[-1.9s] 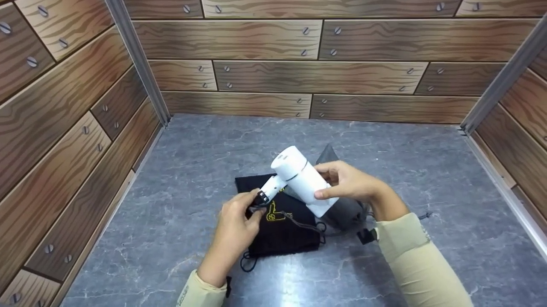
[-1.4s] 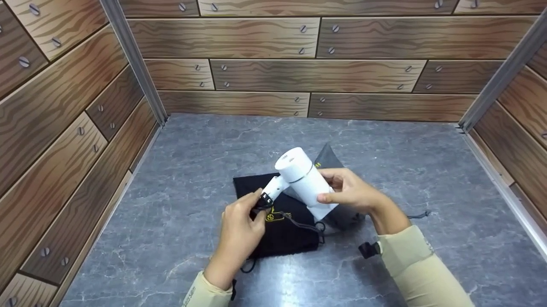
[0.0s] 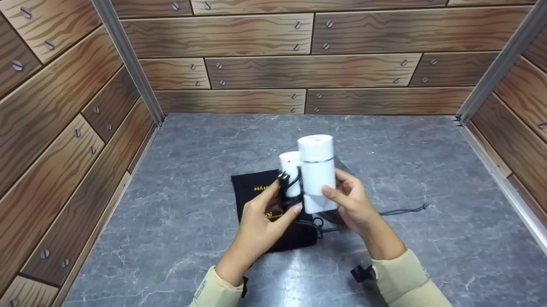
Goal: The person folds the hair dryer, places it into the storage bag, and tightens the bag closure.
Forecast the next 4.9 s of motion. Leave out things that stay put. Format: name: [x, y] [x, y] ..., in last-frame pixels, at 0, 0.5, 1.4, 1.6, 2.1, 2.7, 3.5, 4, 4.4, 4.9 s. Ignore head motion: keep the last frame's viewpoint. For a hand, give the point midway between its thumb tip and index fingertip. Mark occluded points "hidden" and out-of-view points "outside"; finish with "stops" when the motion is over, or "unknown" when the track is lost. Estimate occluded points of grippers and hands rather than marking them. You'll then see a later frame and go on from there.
white folding hair dryer: [311, 175] [333, 165] [325, 190] [315, 210] [310, 219] [306, 217] [307, 212] [309, 218] [306, 218] [303, 219]
black drawstring storage bag: [273, 213] [273, 213] [270, 199] [269, 192] [272, 196] [269, 199] [267, 200] [264, 199] [259, 202] [255, 199]
left hand: [299, 195] [292, 242] [289, 204] [290, 201] [291, 195] [292, 195] [299, 197] [313, 201] [305, 195] [307, 196]
right hand: [325, 182] [343, 173] [341, 201] [333, 217] [324, 225] [323, 222] [320, 217] [312, 222] [314, 225] [317, 227]

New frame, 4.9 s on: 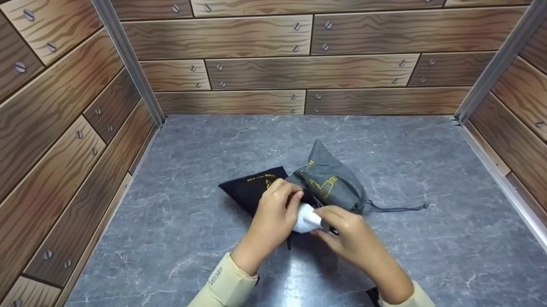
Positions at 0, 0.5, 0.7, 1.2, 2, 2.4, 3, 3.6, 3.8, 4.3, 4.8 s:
white folding hair dryer: [305, 218] hidden hidden hidden [305, 222] [313, 212] hidden hidden hidden [283, 201] [288, 208]
left hand: [309, 195] [318, 199] [317, 198] [311, 195] [304, 192] [313, 197] [309, 199] [285, 224] [289, 220] [284, 217] [265, 205]
right hand: [319, 225] [315, 214] [313, 209] [309, 214] [319, 229] [307, 218] [303, 207] [299, 201] [301, 202] [303, 212] [322, 212]

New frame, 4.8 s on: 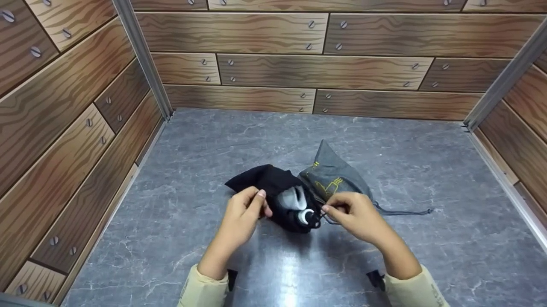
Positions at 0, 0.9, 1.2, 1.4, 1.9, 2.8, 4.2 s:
white folding hair dryer: [296, 206] [291, 184] [293, 186] [294, 187] [301, 196] [296, 192] hidden
black drawstring storage bag: [274, 192] [282, 187] [283, 187] [284, 187] [283, 189] [277, 195] [294, 218]
left hand: [274, 202] [263, 182] [273, 184] [276, 189] [272, 202] [231, 199] [254, 230]
right hand: [330, 212] [344, 194] [332, 198] [327, 191] [337, 196] [369, 198] [399, 224]

